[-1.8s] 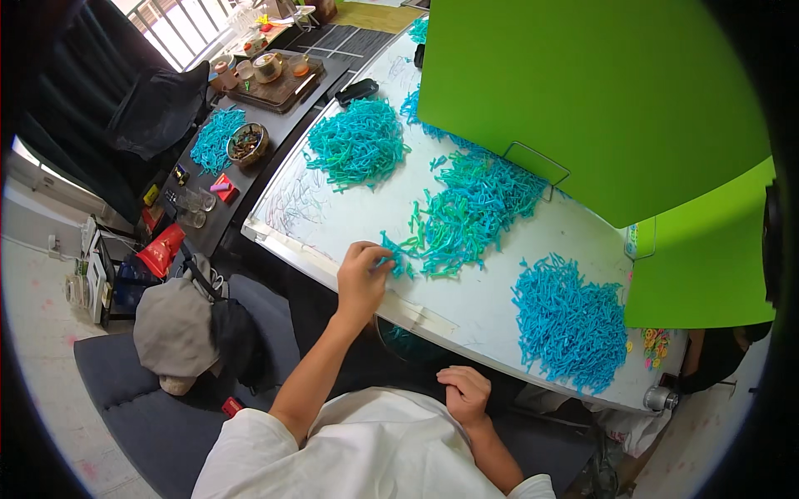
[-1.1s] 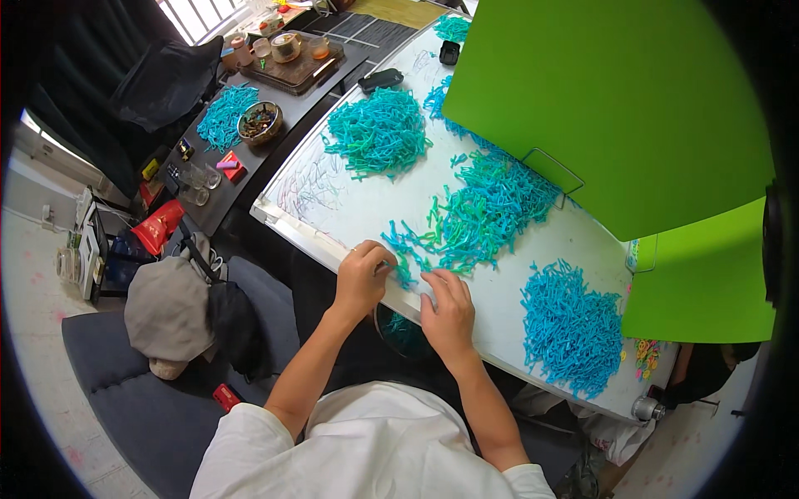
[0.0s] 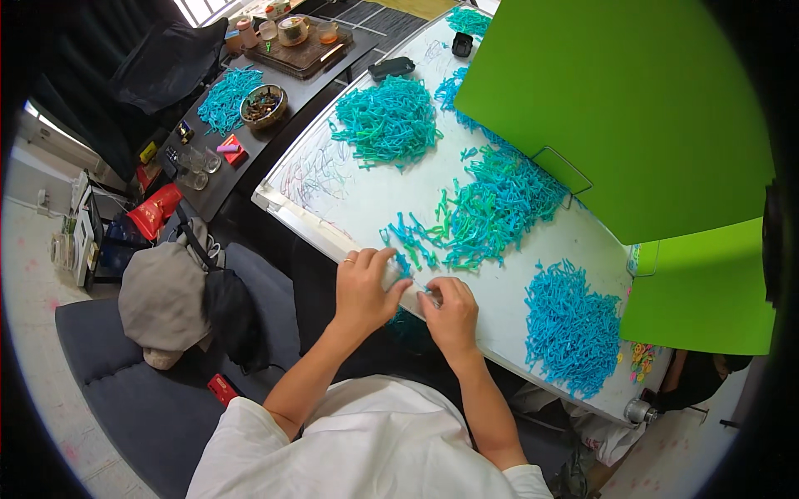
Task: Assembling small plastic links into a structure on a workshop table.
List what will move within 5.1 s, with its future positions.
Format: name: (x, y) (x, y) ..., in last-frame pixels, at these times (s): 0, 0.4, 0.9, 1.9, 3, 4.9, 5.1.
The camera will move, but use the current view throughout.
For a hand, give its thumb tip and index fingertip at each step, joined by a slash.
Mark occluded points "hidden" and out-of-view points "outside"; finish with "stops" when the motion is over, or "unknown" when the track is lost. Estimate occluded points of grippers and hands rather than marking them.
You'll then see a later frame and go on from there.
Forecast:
small bunch of blue plastic links: (424, 292) (449, 300) (452, 287) (476, 309) (463, 330) (446, 254) (424, 232)
left hand: (399, 278)/(395, 256) (402, 273)/(399, 255) (405, 251)/(401, 240) (413, 301)/(424, 298) (452, 317)/(460, 311) (379, 251)/(385, 242) (374, 248)/(382, 236)
right hand: (423, 295)/(430, 290) (447, 297)/(449, 288) (448, 287)/(445, 274) (507, 294)/(482, 280) (476, 304)/(452, 303) (432, 254)/(434, 248) (415, 235)/(419, 227)

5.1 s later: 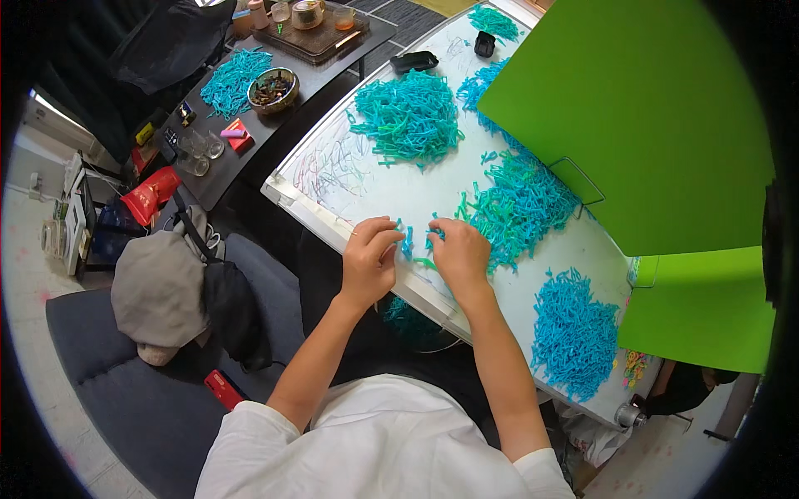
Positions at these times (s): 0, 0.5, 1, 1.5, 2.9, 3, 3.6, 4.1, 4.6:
small bunch of blue plastic links: (439, 233) (474, 247) (466, 281) (459, 315) (501, 345) (508, 352) (572, 344) hidden hidden
left hand: (389, 248)/(400, 237) (391, 246)/(401, 236) (410, 242)/(406, 232) (416, 247)/(416, 240) (347, 288)/(350, 287) (346, 281)/(350, 280) (382, 245)/(389, 235) (408, 248)/(421, 236) (406, 239)/(417, 233)
right hand: (430, 236)/(434, 228) (447, 246)/(452, 246) (466, 268)/(457, 262) (460, 302)/(450, 297) (507, 324)/(497, 321) (513, 329)/(506, 326) (566, 347)/(576, 338) (547, 336)/(556, 326) (469, 293)/(479, 274)

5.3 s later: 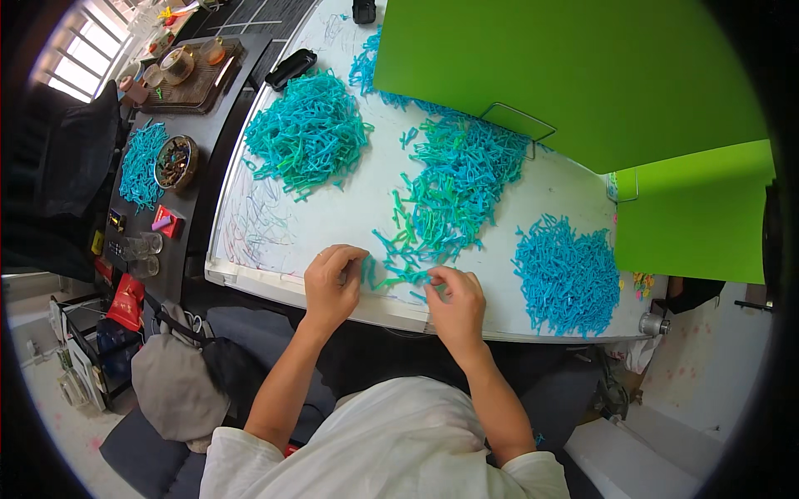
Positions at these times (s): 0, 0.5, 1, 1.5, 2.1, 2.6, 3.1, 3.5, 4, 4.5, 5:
small bunch of blue plastic links: hidden hidden hidden hidden (446, 256) (435, 245) (442, 255) (469, 274) (460, 272) (447, 264) (434, 268)
right hand: (431, 286)/(433, 273) (436, 239)/(435, 227) (411, 242)/(417, 229) (394, 237)/(399, 227) (441, 238)/(433, 225) (416, 242)/(414, 240) (450, 243)/(441, 243) (475, 252)/(467, 251) (443, 259)/(439, 249) (437, 260)/(439, 248) (421, 270)/(422, 262)

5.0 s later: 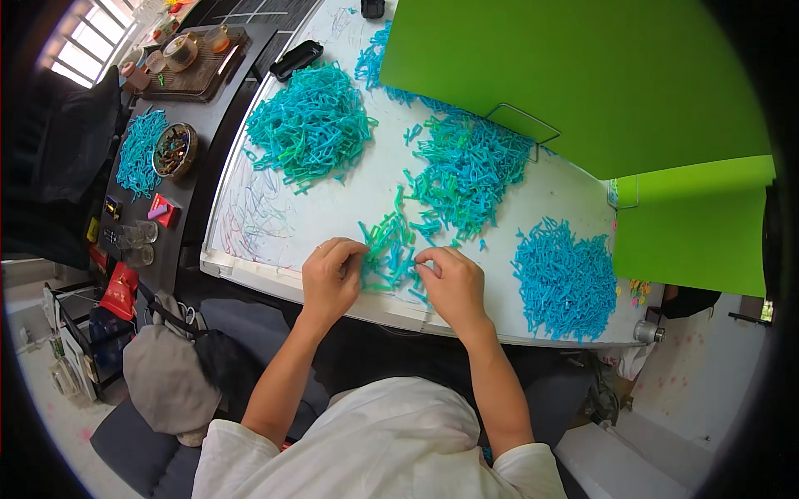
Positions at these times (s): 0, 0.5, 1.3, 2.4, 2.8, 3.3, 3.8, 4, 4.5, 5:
small bunch of blue plastic links: (433, 267) (447, 284) (460, 297) (420, 260) (472, 290) (472, 248) (445, 246) (464, 258) (445, 246) (480, 307)
left hand: (355, 254)/(363, 250) (355, 254)/(363, 249) (406, 293)/(409, 274) (358, 260)/(358, 256) (414, 236)/(416, 230) (377, 261)/(380, 255) (413, 231)/(420, 225) (408, 234)/(415, 230) (382, 270)/(387, 268) (306, 264)/(312, 262)
right hand: (420, 268)/(422, 260) (430, 282)/(436, 278) (435, 286)/(432, 290) (401, 254)/(409, 259) (482, 282)/(469, 287) (454, 239)/(451, 237) (427, 247)/(433, 244) (439, 254)/(441, 253) (429, 245)/(437, 246) (487, 286)/(481, 285)

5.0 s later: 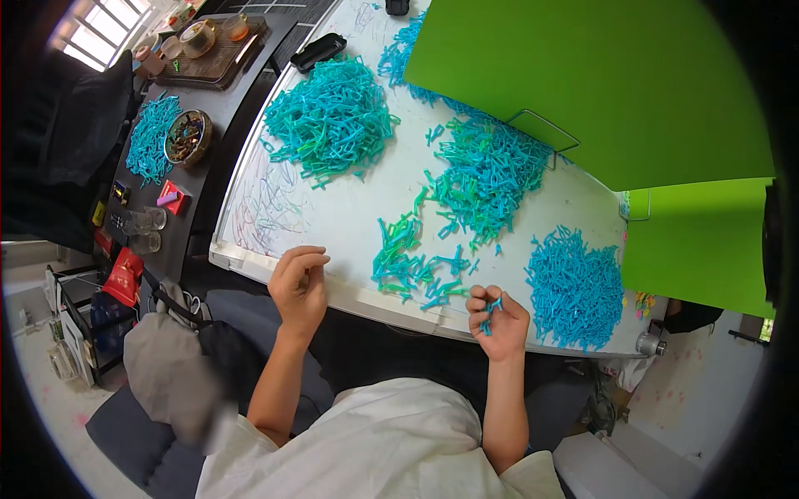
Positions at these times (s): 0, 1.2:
left hand: (318, 261)/(325, 260) (344, 258)/(352, 254)
right hand: (499, 291)/(493, 290) (582, 290)/(584, 285)

